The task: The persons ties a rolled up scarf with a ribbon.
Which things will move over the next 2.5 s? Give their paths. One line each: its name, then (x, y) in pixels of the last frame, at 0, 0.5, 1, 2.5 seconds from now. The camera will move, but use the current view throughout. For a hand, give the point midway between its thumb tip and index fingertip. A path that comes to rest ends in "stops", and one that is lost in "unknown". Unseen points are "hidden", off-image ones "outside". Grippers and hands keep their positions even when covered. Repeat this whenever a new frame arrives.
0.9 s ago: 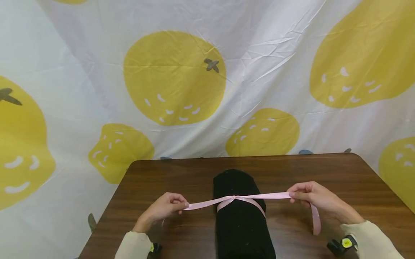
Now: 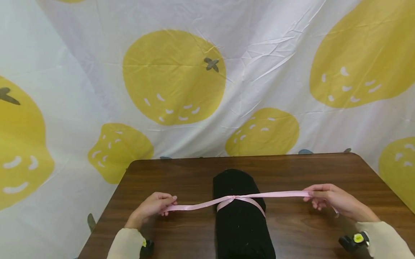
right hand: (302, 190) (307, 190) (307, 191) (312, 188)

